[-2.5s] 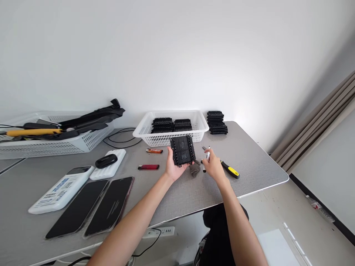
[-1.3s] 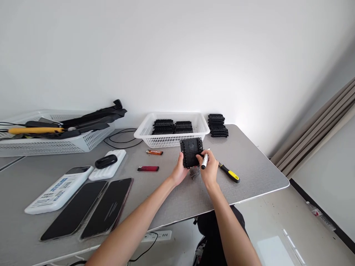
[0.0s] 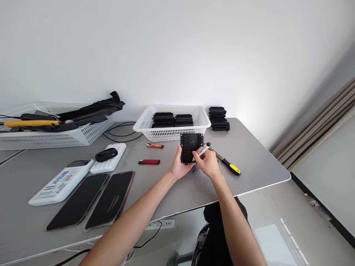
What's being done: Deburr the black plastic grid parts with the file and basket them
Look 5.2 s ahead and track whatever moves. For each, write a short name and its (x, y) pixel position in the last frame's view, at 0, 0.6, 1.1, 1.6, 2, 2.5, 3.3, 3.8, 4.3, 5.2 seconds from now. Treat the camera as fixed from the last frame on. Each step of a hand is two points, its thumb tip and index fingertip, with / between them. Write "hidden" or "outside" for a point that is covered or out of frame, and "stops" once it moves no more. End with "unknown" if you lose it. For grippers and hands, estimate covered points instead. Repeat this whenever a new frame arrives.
black plastic grid part: (192, 148) (192, 148) (191, 148) (190, 148) (190, 147) (194, 150) (195, 152) (190, 147) (183, 145) (197, 163)
white marker pen: (202, 150) (203, 150) (209, 151) (203, 156) (201, 156) (209, 151) (205, 151) (220, 144) (204, 158) (207, 173)
left hand: (180, 144)/(198, 145) (181, 145)/(197, 145) (180, 144)/(196, 146) (180, 144)/(195, 145) (180, 145)/(193, 145) (184, 146)/(198, 147) (185, 147)/(198, 148) (178, 145)/(195, 144) (170, 144)/(186, 141) (188, 153)/(204, 161)
right hand: (194, 153)/(197, 160) (194, 153)/(198, 160) (199, 150)/(199, 151) (197, 155)/(196, 155) (195, 155)/(194, 156) (202, 149)/(201, 144) (201, 151)/(197, 143) (209, 148)/(216, 136) (209, 167)/(202, 156) (219, 155)/(210, 150)

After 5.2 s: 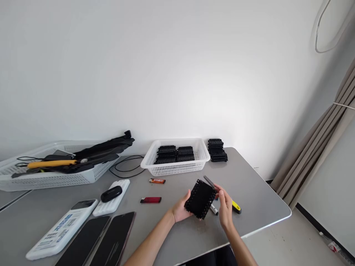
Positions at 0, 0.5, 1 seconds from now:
black plastic grid part: (200, 199) (192, 166) (185, 145)
left hand: (191, 188)/(206, 196) (187, 170)/(190, 166) (178, 144)/(177, 143)
right hand: (220, 189)/(212, 184) (201, 156)/(199, 158) (192, 145)/(192, 146)

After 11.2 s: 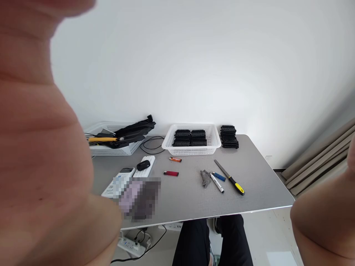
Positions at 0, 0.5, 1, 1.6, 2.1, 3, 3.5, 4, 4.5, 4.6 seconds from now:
black plastic grid part: (230, 140) (230, 140) (230, 140) (227, 140) (211, 163) (211, 159) (200, 157) (200, 158) (206, 163) (207, 163)
blue lighter: (219, 177) (219, 177) (219, 177) (219, 177) (219, 177) (219, 177) (214, 175) (219, 163) (222, 166) (222, 166)

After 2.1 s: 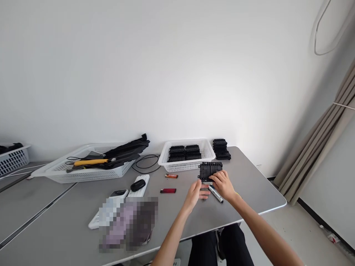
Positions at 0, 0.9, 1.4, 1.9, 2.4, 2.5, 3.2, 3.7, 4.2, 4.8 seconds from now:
black plastic grid part: (210, 171) (209, 168) (199, 168) (199, 169) (205, 173) (205, 173) (207, 173) (208, 174) (210, 175) (214, 179)
blue lighter: (217, 186) (217, 186) (213, 186) (216, 172) (220, 174) (220, 174) (221, 175) (222, 175) (206, 190) (208, 191)
left hand: (200, 178)/(203, 180) (202, 171)/(202, 167) (193, 172)/(190, 167) (193, 173)/(190, 168) (199, 176)/(196, 171) (199, 176)/(196, 171) (200, 176)/(199, 175) (202, 179)/(201, 173) (204, 181)/(204, 175) (206, 183)/(207, 179)
right hand: (215, 179)/(210, 177) (215, 176)/(210, 170) (217, 186)/(215, 185) (218, 175)/(217, 176) (217, 175)/(215, 175) (216, 174)/(215, 174) (216, 175)/(215, 174) (219, 175)/(218, 173) (205, 180)/(204, 189) (206, 182)/(206, 190)

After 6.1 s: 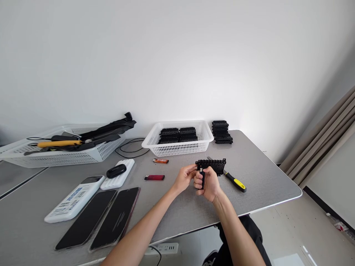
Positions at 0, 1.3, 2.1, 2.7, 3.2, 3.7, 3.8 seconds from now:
black plastic grid part: (211, 166) (206, 163) (208, 164) (203, 159) (203, 163) stops
blue lighter: (203, 180) (215, 173) (202, 179) (221, 165) (221, 165) (207, 175) (205, 178)
right hand: (203, 171)/(202, 177) (216, 165)/(215, 172) (200, 168)/(200, 177) (210, 163)/(216, 166) (212, 164)/(216, 166) (206, 166)/(205, 173) (204, 168)/(204, 175)

